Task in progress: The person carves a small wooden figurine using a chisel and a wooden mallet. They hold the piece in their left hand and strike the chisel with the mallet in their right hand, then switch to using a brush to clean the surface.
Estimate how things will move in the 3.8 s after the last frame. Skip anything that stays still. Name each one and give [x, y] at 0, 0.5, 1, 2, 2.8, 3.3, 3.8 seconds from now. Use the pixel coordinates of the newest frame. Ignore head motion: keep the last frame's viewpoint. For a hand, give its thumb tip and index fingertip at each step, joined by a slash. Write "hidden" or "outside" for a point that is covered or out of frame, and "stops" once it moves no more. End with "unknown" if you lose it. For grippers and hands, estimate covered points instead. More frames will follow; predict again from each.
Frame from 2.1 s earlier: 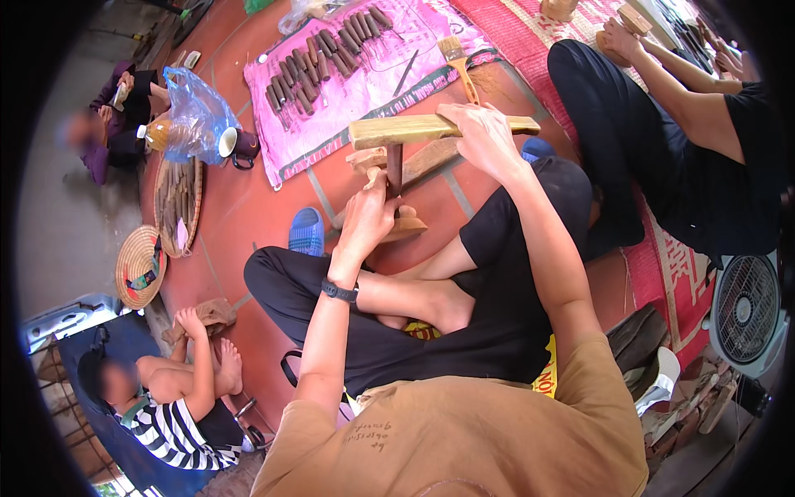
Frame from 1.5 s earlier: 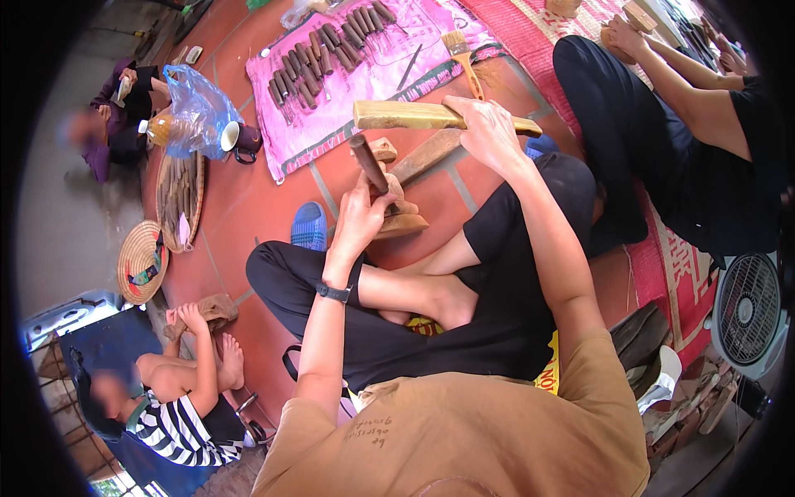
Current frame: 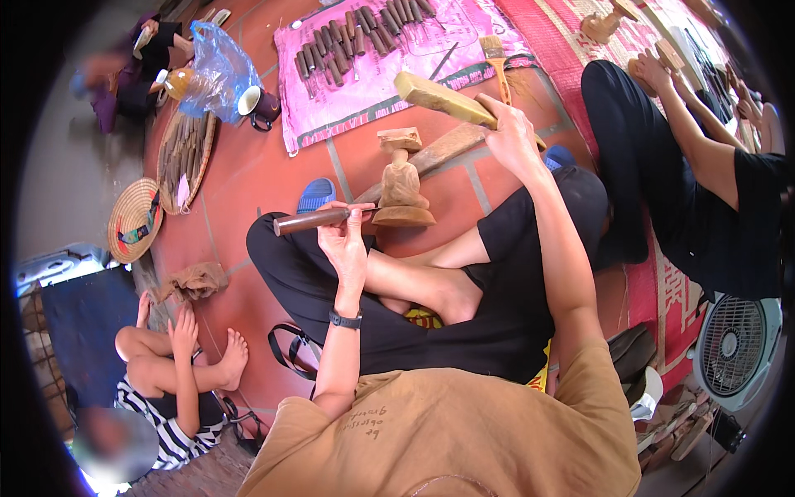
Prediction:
flat wooden mallet: [466, 109] [446, 127] [445, 131] [440, 145] [443, 143] [444, 151] [448, 137]
chisel with dark wooden handle: [323, 217] [350, 216] [372, 219] [386, 208] [374, 208] [388, 210] [348, 214]
left hand: [357, 206]/[346, 203] [380, 204]/[369, 201] [400, 208]/[389, 205] [400, 204]/[394, 201] [395, 204]/[390, 201] [401, 208]/[402, 206] [377, 202]/[367, 202]
right hand: [479, 123]/[476, 104] [473, 136]/[460, 116] [475, 139]/[461, 121] [468, 149]/[450, 126] [472, 146]/[454, 123] [466, 147]/[450, 130] [472, 140]/[455, 118]

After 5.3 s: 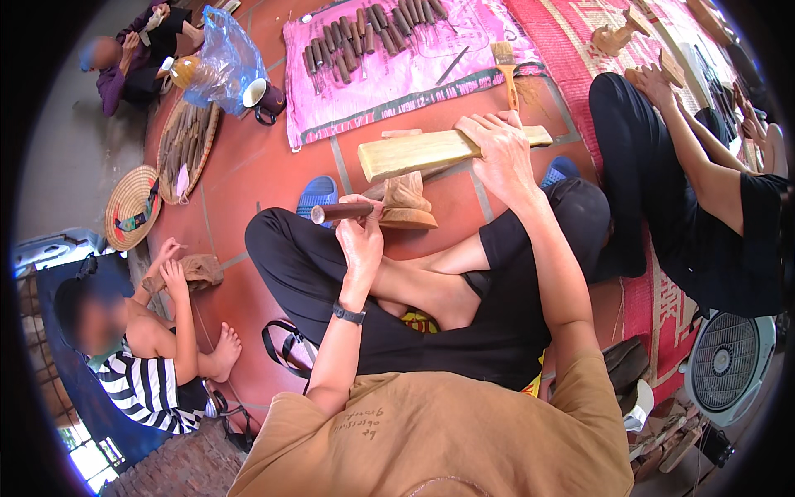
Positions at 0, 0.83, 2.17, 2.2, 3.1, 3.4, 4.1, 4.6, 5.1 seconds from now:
flat wooden mallet: [452, 147] [433, 167] [432, 165] [433, 165] [416, 158] [402, 143] [432, 117] [431, 118] [417, 167]
chisel with dark wooden handle: [348, 211] hidden [341, 205] [337, 204] [364, 204] [354, 196] [353, 196] [371, 202] [371, 207]
left hand: [378, 202]/[369, 203] [387, 205]/[385, 204] [368, 200]/[362, 197] [364, 199]/[357, 196] [383, 204]/[374, 200] [374, 196]/[365, 196] [377, 198]/[368, 194] [387, 206]/[382, 198] [383, 207]/[382, 206]
right hand: [477, 150]/[462, 129] [457, 162]/[441, 146] [447, 161]/[429, 146] [448, 158]/[431, 145] [419, 155]/[412, 151] [398, 139]/[392, 137] [456, 143]/[455, 124] [458, 146]/[451, 126] [427, 158]/[410, 143]

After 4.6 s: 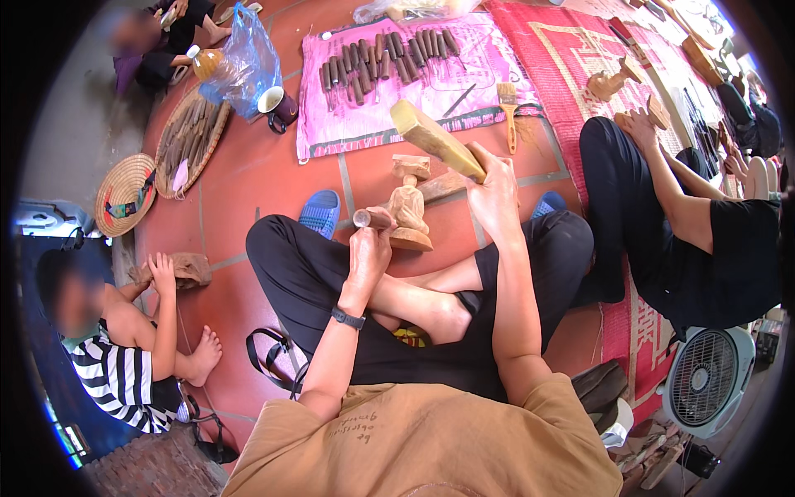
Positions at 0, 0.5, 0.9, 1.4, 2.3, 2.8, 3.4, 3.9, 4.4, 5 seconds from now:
flat wooden mallet: [445, 145] [430, 188] [438, 183] [436, 180] [449, 177] [446, 180] [453, 174] [453, 182] [457, 178] [455, 170]
chisel with dark wooden handle: [375, 219] [374, 224] [371, 215] [380, 217] [381, 224] [387, 218] [386, 218] [401, 216] [383, 210] [396, 208]
left hand: [390, 224]/[387, 216] [385, 225]/[384, 224] [387, 218]/[385, 217] [396, 222]/[392, 222] [398, 223]/[394, 220] [403, 222]/[398, 219] [402, 223]/[398, 221] [406, 223]/[404, 210] [397, 216]/[391, 210] [402, 220]/[395, 207]
right hand: [466, 173]/[462, 154] [440, 180]/[426, 165] [443, 180]/[426, 162] [448, 181]/[434, 163] [463, 180]/[456, 164] [461, 182]/[450, 165] [465, 180]/[461, 164] [465, 182]/[457, 168] [472, 179]/[465, 165] [467, 187]/[465, 166]

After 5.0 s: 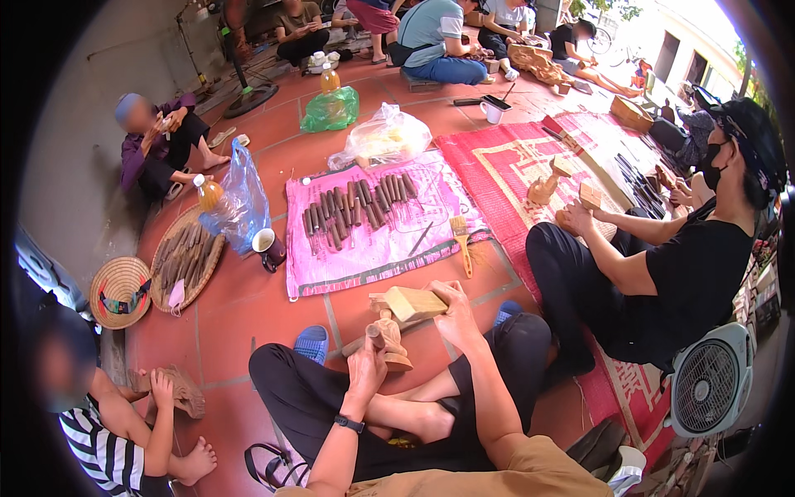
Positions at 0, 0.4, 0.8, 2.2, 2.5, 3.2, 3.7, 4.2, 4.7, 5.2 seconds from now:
flat wooden mallet: [420, 302] [418, 311] [419, 309] [411, 310] stops
chisel with dark wooden handle: [376, 338] [365, 345] stops
right hand: [431, 313]/[427, 297] [430, 309]/[422, 299] [432, 310]/[423, 299] [431, 314]/[419, 299] [425, 314]/[412, 302] [428, 311]/[418, 297] [426, 310]/[415, 301] [426, 311]/[415, 298] [420, 313]/[406, 299] [425, 313]/[415, 296]

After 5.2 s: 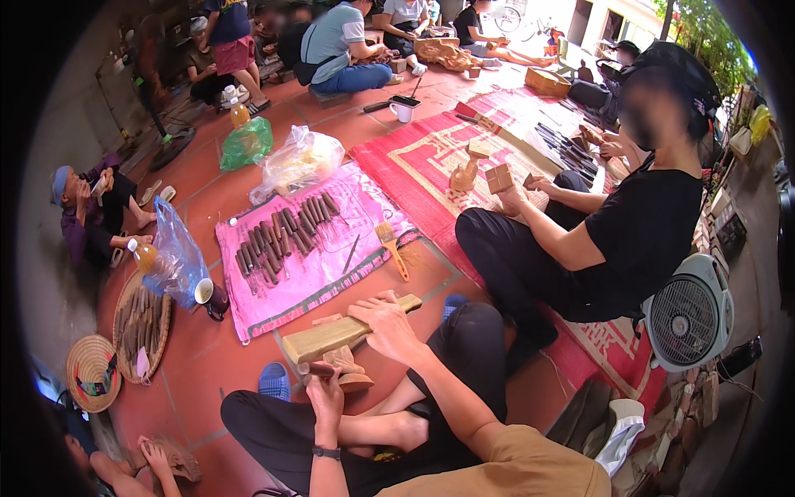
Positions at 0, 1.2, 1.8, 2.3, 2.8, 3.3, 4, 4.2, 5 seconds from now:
flat wooden mallet: [349, 329] [354, 324] [360, 325] [355, 323] [362, 323] [382, 320] [385, 315] [389, 307] [405, 292]
chisel with dark wooden handle: [320, 369] [330, 369] [331, 366] [327, 367] [337, 367] stops
right hand: [367, 328]/[353, 314] [372, 323]/[361, 309] [372, 322]/[359, 314] [373, 326]/[360, 310] [375, 321]/[360, 311] [396, 326]/[386, 312] [399, 322]/[390, 310] [396, 318]/[391, 307] [382, 311]/[381, 307]

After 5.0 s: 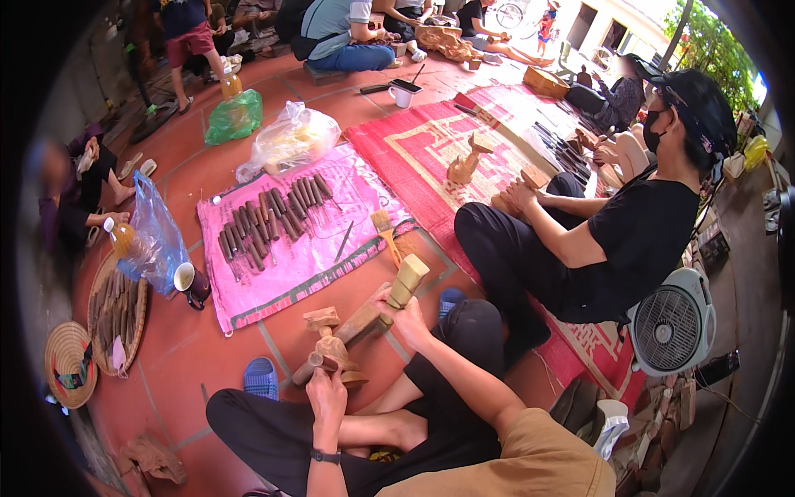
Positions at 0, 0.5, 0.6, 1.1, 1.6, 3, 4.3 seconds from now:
flat wooden mallet: [402, 286] [392, 291] [383, 300] [379, 326] [378, 305] [395, 291] [346, 307]
left hand: [339, 367]/[333, 362] [338, 368]/[334, 364] [337, 368]/[333, 363] [343, 371]/[335, 358] [345, 371]/[335, 360] [357, 366]/[350, 343] [344, 364]/[331, 352]
right hand: [377, 304]/[377, 301] [372, 306]/[373, 303] [373, 308]/[372, 301] [392, 319]/[382, 309] [396, 303]/[395, 296] [407, 289]/[406, 286] [358, 293]/[345, 288]

